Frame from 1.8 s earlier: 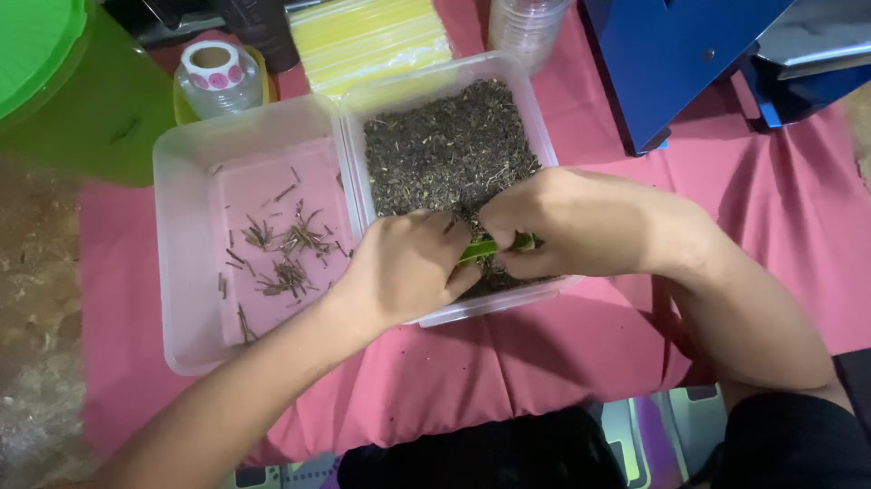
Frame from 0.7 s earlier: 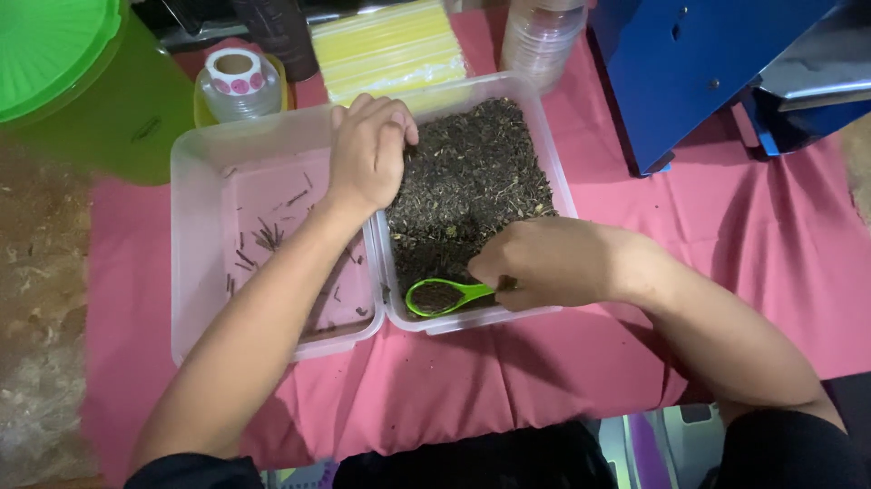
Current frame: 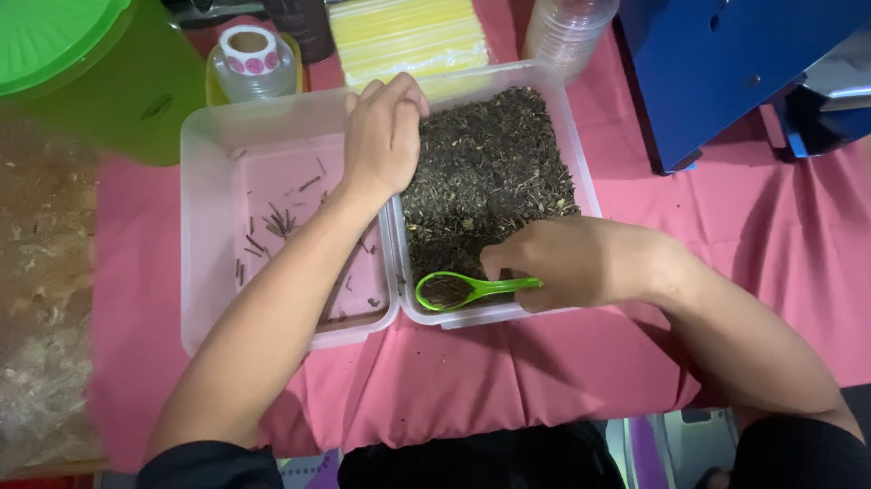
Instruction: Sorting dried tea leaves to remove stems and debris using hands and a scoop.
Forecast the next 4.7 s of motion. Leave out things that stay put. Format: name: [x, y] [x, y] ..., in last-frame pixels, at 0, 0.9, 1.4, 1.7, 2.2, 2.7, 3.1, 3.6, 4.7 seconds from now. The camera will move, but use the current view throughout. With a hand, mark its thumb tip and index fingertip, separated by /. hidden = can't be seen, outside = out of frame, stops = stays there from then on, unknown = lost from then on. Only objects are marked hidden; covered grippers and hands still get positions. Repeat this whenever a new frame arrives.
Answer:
left hand: [400, 100]/[424, 120] [407, 92]/[423, 109] [408, 93]/[420, 110] [408, 90]/[423, 112] [400, 92]/[421, 109] [360, 76]/[382, 81] [369, 78]/[375, 69] [378, 82]/[385, 75] [384, 83]/[393, 87]
right hand: [525, 299]/[510, 288] [550, 207]/[541, 204] [500, 141]/[495, 136] [498, 138]/[495, 134] [502, 134]/[499, 126] [533, 104]/[525, 96] [477, 124]/[462, 114] [473, 161]/[451, 169] [487, 168]/[469, 173]

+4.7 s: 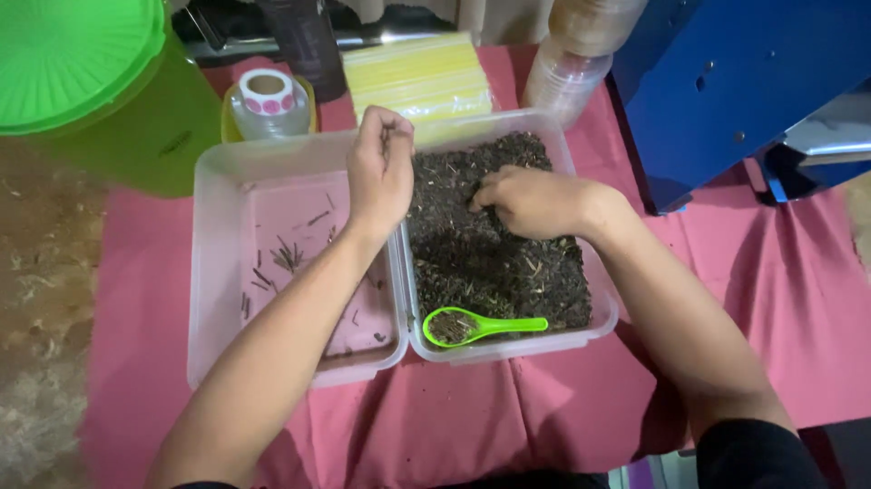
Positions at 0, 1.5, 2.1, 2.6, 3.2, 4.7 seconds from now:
right hand: [494, 210]/[477, 213] [480, 192]/[460, 190] [478, 195]/[451, 188] [479, 198]/[459, 192] [482, 194]/[448, 185] [469, 165]/[468, 166]

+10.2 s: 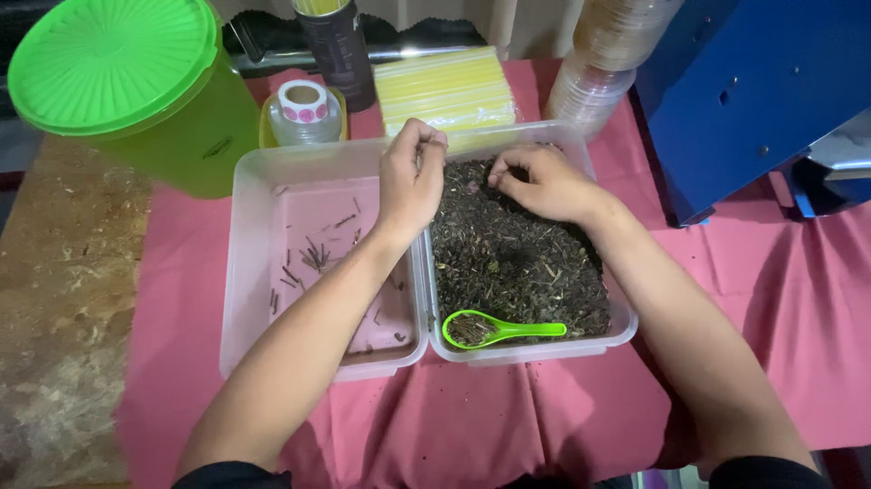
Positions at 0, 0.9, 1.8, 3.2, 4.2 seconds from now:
right hand: [497, 184]/[493, 181] [496, 183]/[493, 183] [495, 187]/[490, 190] [494, 190]/[486, 193] [499, 238]/[500, 231]

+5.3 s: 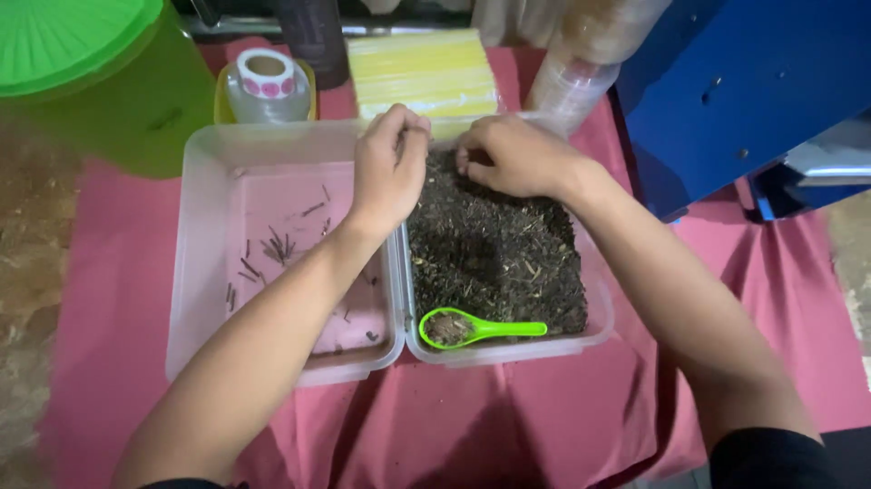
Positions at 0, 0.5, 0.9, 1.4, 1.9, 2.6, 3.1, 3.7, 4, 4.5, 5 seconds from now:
right hand: [464, 173]/[464, 163] [410, 223]/[401, 173] [433, 209]/[421, 185] [448, 197]/[451, 189] [459, 196]/[453, 177] [449, 163]/[449, 156] [472, 141]/[466, 122] [479, 185]/[465, 182] [475, 188]/[461, 188] [478, 193]/[460, 190] [470, 194]/[466, 192]

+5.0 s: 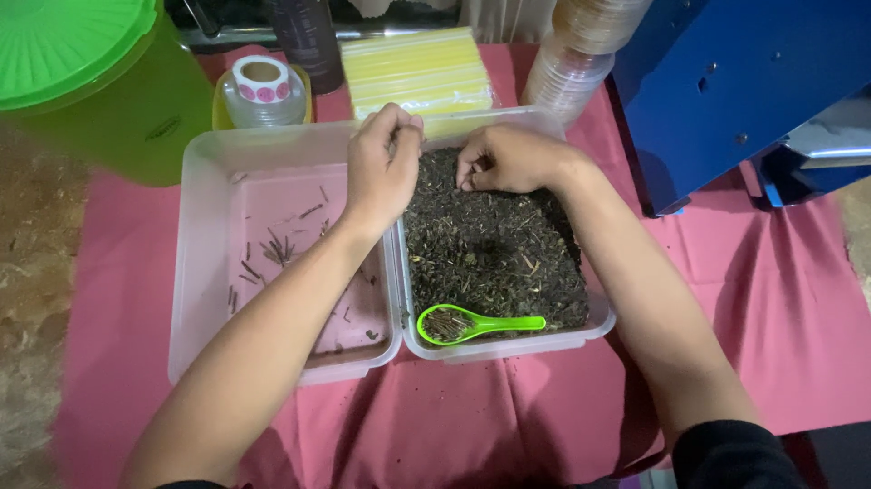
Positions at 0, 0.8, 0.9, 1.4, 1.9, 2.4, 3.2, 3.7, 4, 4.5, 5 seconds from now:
left hand: [412, 120]/[417, 143] [410, 120]/[421, 145] [411, 121]/[421, 146] [412, 122]/[423, 148] [443, 159]/[448, 159] [449, 149]/[446, 158] [453, 155]/[443, 159] [453, 153]/[444, 161] [454, 154]/[444, 160] [456, 155]/[447, 159] [457, 157]/[448, 167]
right hand: [467, 191]/[463, 189] [460, 174]/[475, 170] [463, 175]/[473, 170] [468, 164]/[459, 164] [461, 132]/[456, 133] [453, 137]/[455, 137] [549, 193]/[545, 187] [540, 216]/[531, 211] [532, 206]/[527, 197] [546, 203]/[547, 198] [559, 191]/[537, 179]

